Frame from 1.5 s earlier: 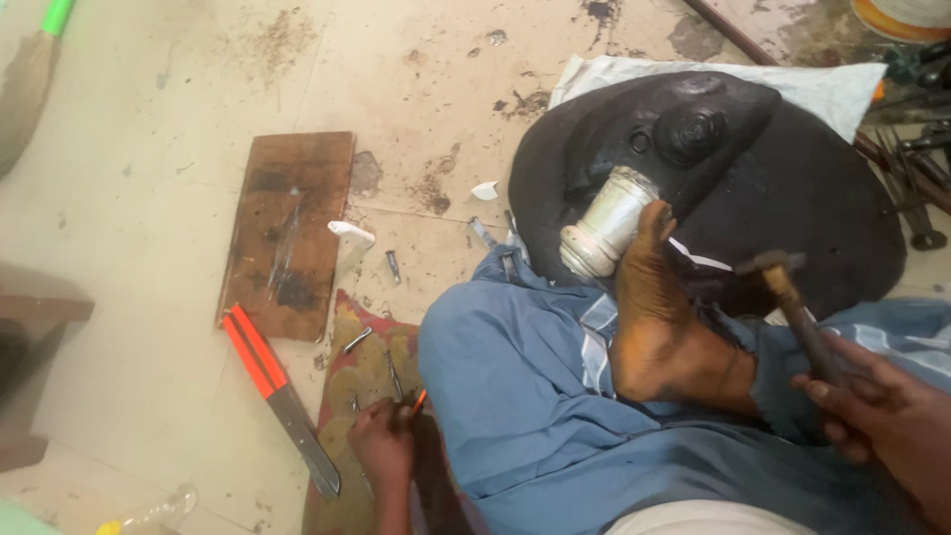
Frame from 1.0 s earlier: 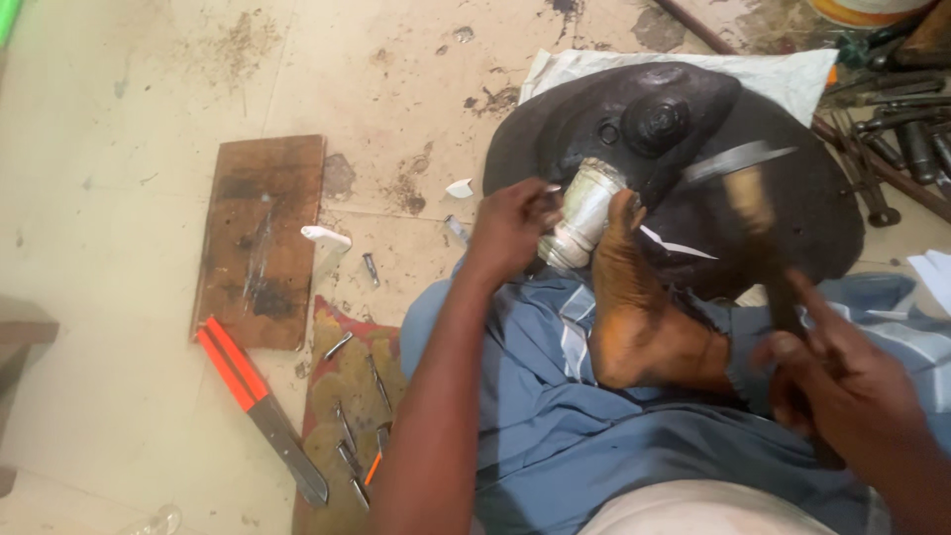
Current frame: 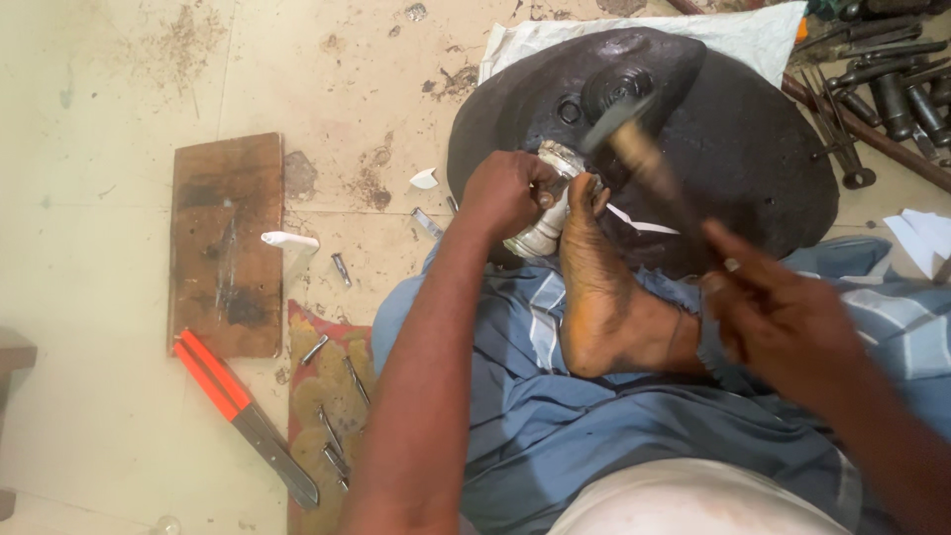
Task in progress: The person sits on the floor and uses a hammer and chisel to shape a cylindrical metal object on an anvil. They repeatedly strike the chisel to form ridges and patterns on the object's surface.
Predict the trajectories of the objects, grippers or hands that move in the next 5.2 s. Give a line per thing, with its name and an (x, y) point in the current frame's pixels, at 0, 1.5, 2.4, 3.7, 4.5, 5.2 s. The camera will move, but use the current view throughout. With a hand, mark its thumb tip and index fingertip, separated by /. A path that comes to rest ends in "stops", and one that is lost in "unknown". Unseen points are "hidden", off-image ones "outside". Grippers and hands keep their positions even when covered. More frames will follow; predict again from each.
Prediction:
wooden-handled hammer: (676, 201) (677, 190) (643, 242) (644, 232) (670, 177) (698, 116)
small steel chisel: (544, 195) (526, 203) (539, 208) (506, 175) (517, 186) (527, 186)
left hand: (542, 192)/(546, 190) (535, 196)/(545, 185) (541, 200)/(554, 187) (511, 181)/(511, 171) (522, 187)/(525, 169) (532, 185)/(534, 166)
right hand: (716, 289)/(718, 232) (709, 290)/(715, 233) (685, 315)/(682, 254) (692, 314)/(691, 257) (765, 189)/(775, 148) (740, 225)/(736, 177)

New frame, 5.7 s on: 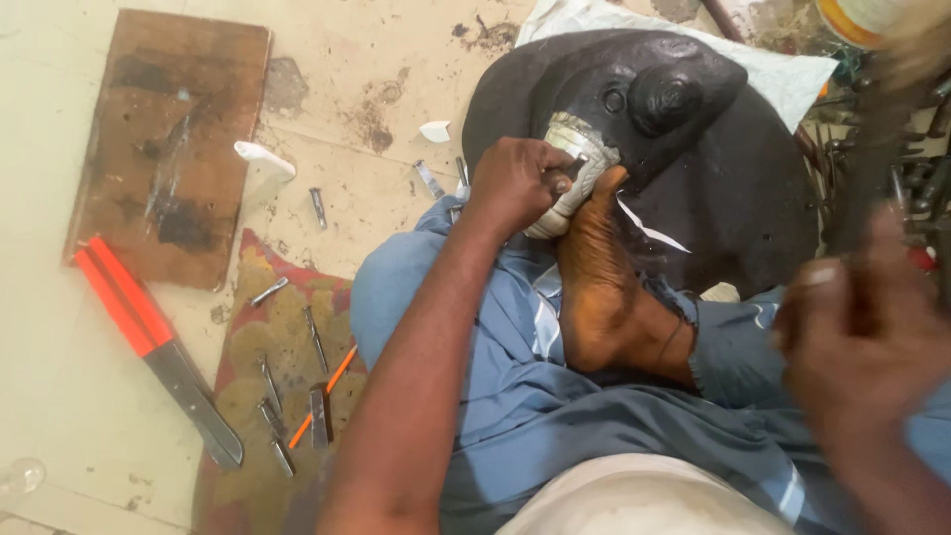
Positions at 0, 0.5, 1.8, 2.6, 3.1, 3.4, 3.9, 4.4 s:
wooden-handled hammer: (869, 156) (683, 230) (828, 161) (706, 220) (717, 232) (720, 238) (713, 232) (738, 139)
small steel chisel: (563, 177) (565, 183) (555, 178) (545, 157) (539, 145) (525, 146) (533, 158) (543, 174)
silver ridged metal cylinder: (572, 175) (572, 175) (572, 175) (548, 163) (569, 175) stops
left hand: (567, 180)/(573, 164) (569, 179)/(576, 170) (563, 176)/(571, 160) (528, 145)/(533, 135) (536, 159)/(530, 153) (532, 158)/(529, 155) (542, 166)/(541, 154) (550, 178)/(551, 166)
right hand: (766, 278)/(785, 245) (714, 314)/(727, 264) (765, 288)/(788, 224) (703, 309)/(717, 261) (720, 329)/(738, 277) (725, 333)/(744, 279) (729, 332)/(745, 277) (770, 259)/(783, 190)

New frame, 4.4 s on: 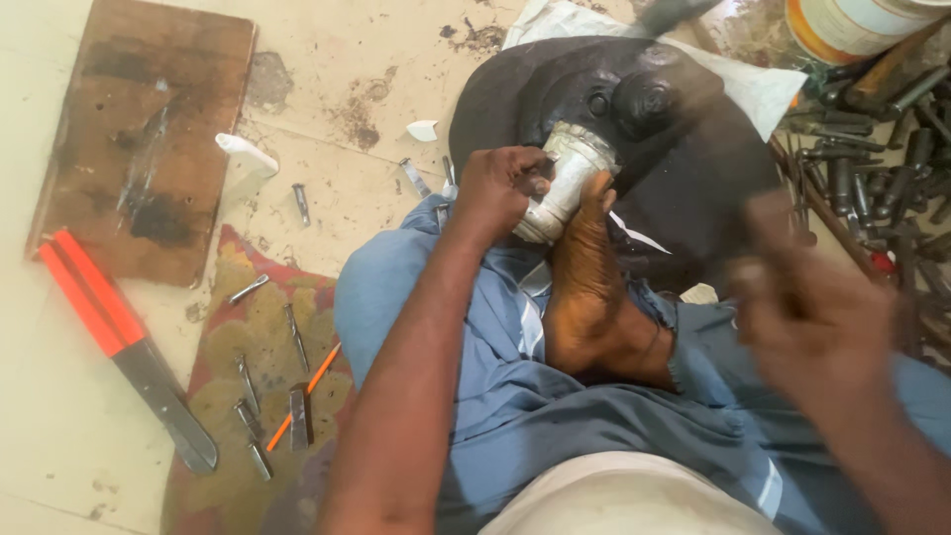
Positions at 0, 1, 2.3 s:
wooden-handled hammer: (736, 156) (760, 192) (675, 249)
small steel chisel: (539, 177) (546, 184) (520, 172)
left hand: (546, 182)/(548, 170) (555, 184)/(561, 167) (523, 174)/(527, 159)
right hand: (759, 272)/(775, 207) (738, 296)/(764, 246) (684, 335)/(705, 284)

